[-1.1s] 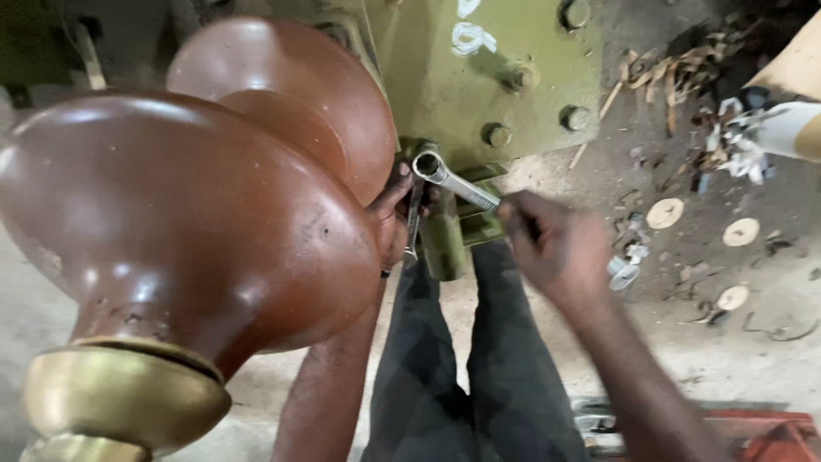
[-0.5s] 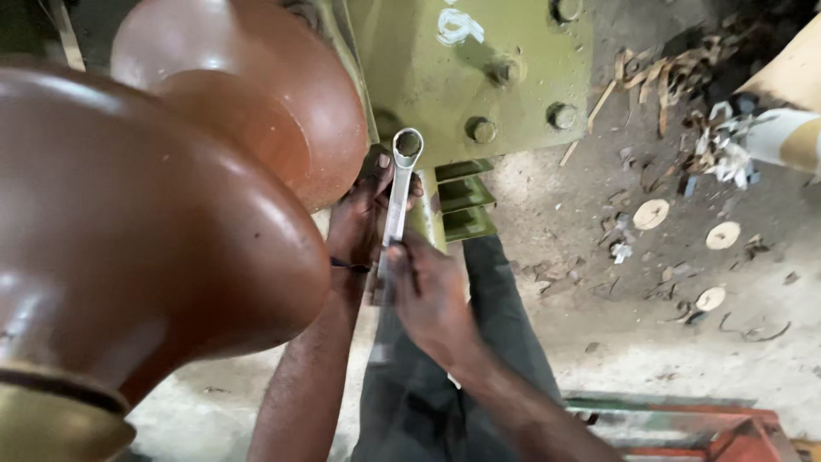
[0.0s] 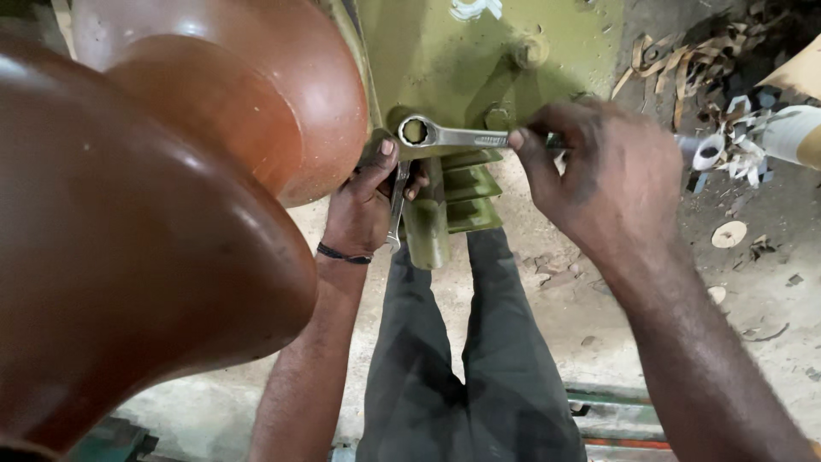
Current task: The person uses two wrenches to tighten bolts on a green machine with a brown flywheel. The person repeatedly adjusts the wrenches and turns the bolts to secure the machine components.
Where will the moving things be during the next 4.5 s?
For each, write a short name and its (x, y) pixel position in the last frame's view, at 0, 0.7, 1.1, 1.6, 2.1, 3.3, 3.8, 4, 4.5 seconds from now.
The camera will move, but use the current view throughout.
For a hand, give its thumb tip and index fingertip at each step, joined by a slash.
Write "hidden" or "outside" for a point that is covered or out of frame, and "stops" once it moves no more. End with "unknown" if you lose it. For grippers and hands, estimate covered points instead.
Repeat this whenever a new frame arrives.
large silver ring wrench: (500, 139) (497, 147) (452, 186) (505, 107) (528, 130) (464, 214) (536, 144) (503, 163) (493, 187)
small silver wrench: (398, 201) (400, 203) hidden hidden hidden (414, 161) (409, 164) (410, 159) (408, 158)
left hand: (385, 146)/(400, 148) (388, 143)/(407, 133) (348, 142)/(362, 133) (377, 130)/(385, 123) (398, 110)/(398, 108) (412, 101)/(407, 101) (405, 111)/(405, 106) stops
right hand: (522, 159)/(537, 156) (516, 154)/(528, 148) (455, 196)/(456, 225) (526, 107)/(538, 119) (544, 138)/(573, 143) (464, 275)/(483, 252) (578, 155)/(595, 169) (543, 185)/(555, 198) (522, 227)/(529, 236)

